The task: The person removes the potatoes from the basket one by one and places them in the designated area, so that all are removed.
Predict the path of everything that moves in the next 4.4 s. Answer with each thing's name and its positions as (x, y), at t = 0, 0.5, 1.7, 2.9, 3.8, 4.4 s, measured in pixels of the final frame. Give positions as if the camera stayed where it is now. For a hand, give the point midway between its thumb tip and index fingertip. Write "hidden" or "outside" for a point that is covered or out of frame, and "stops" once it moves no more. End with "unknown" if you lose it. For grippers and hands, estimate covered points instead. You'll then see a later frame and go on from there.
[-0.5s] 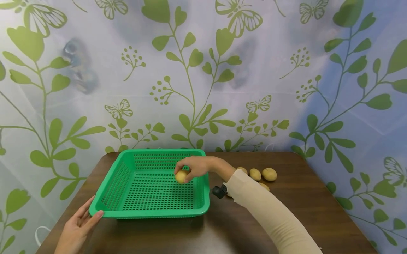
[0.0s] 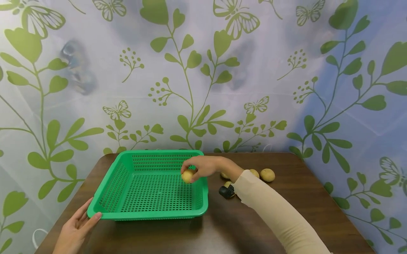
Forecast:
yellow potato: (188, 176) (194, 173) (217, 173) (251, 176) (269, 181) (274, 186)
right hand: (188, 180) (194, 177) (218, 175) (251, 176) (270, 181) (275, 187)

